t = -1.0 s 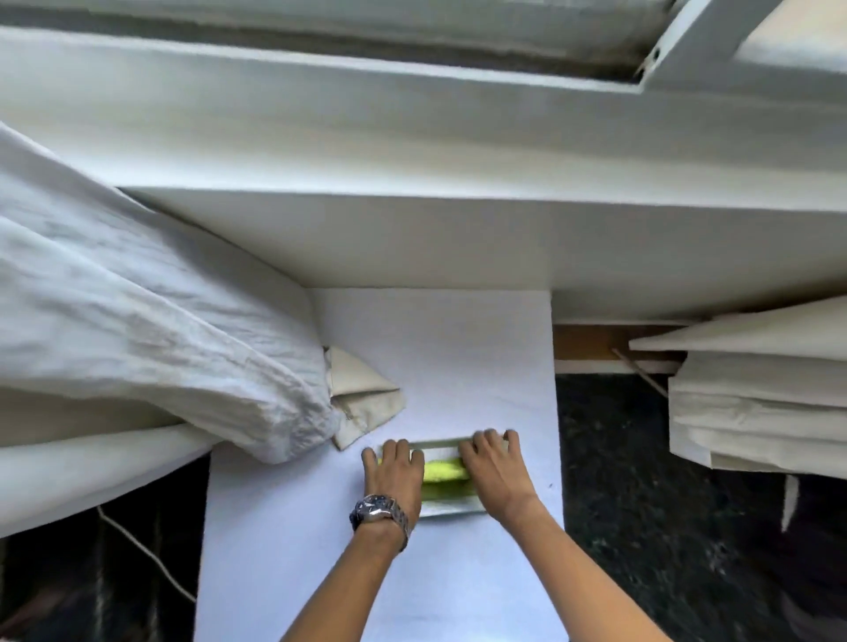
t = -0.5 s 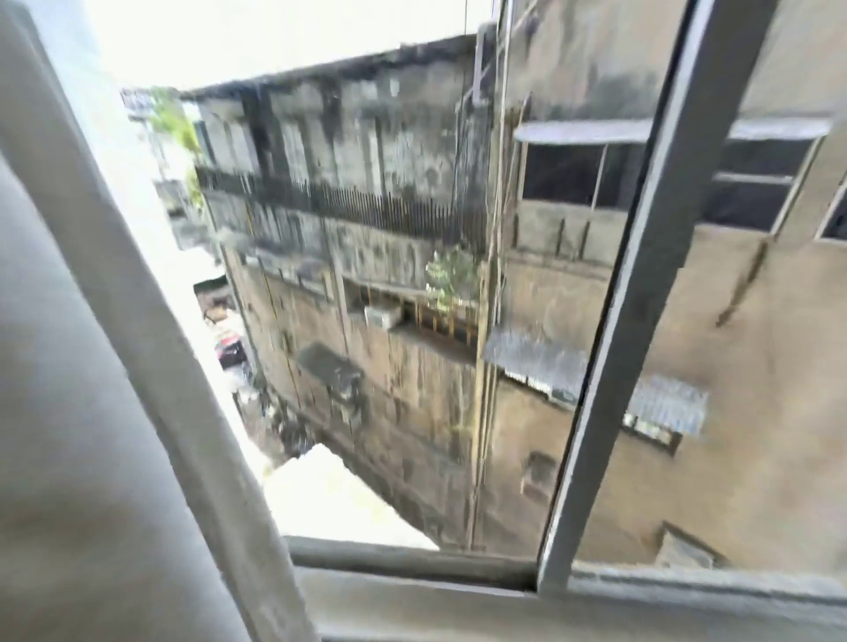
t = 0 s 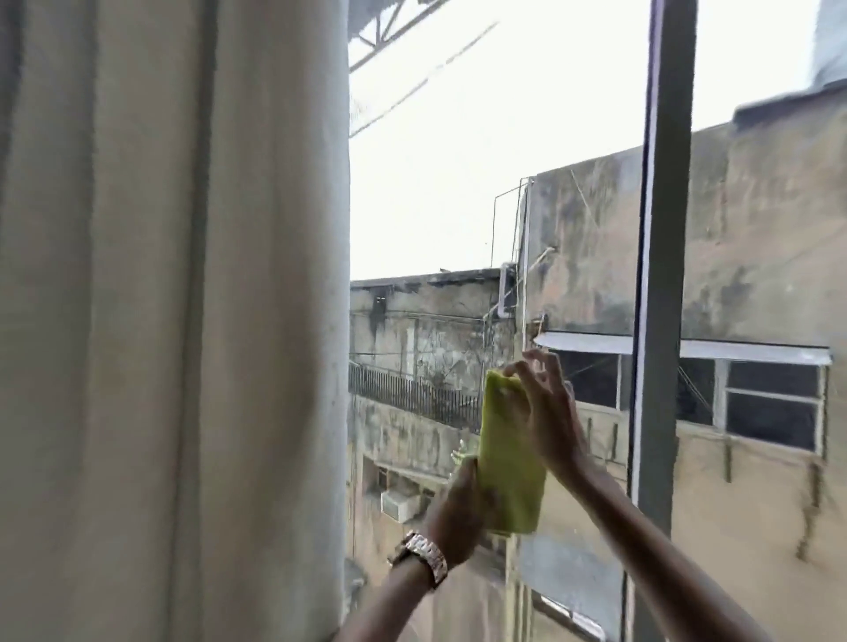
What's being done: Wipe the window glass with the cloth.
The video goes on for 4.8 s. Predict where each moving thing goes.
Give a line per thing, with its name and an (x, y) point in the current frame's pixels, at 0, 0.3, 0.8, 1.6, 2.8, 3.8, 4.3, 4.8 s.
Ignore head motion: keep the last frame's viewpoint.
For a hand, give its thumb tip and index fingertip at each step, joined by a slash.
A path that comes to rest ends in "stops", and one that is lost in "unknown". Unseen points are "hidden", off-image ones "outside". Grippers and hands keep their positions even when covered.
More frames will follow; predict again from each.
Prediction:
yellow-green cleaning cloth: (518, 615) (508, 387) (489, 354) (542, 349) (462, 359) (464, 455) (513, 324) (536, 449)

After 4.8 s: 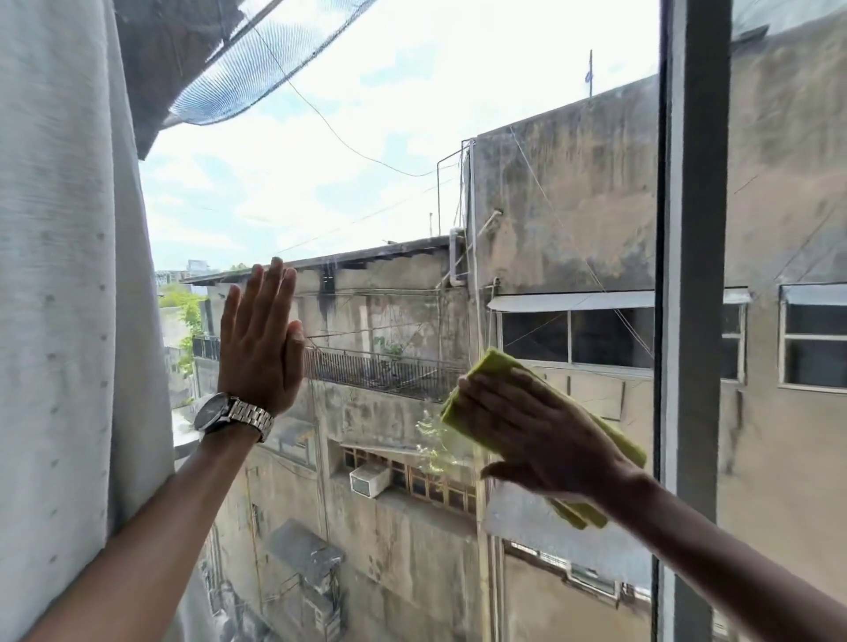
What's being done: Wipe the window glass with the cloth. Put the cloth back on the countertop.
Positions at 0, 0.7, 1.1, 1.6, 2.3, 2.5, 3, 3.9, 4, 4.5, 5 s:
yellow-green cleaning cloth: (544, 437) (511, 423) (461, 277) (347, 320) (501, 292) (445, 284) (514, 427) (408, 399) (424, 459) outside outside
left hand: (292, 321)/(283, 270) (291, 320)/(284, 271) (225, 303)/(215, 258) (193, 313)/(180, 268) (236, 323)/(226, 276) (285, 312)/(271, 266) (291, 312)/(271, 267) (412, 417)/(368, 389) (426, 474)/(387, 455) outside outside
right hand: (475, 462)/(462, 389) (436, 424)/(456, 352) (384, 257)/(432, 188) (264, 329)/(282, 256) (424, 293)/(443, 223) (367, 271)/(405, 203) (442, 421)/(474, 347) (384, 318)/(400, 299) (388, 379)/(414, 375) outside outside

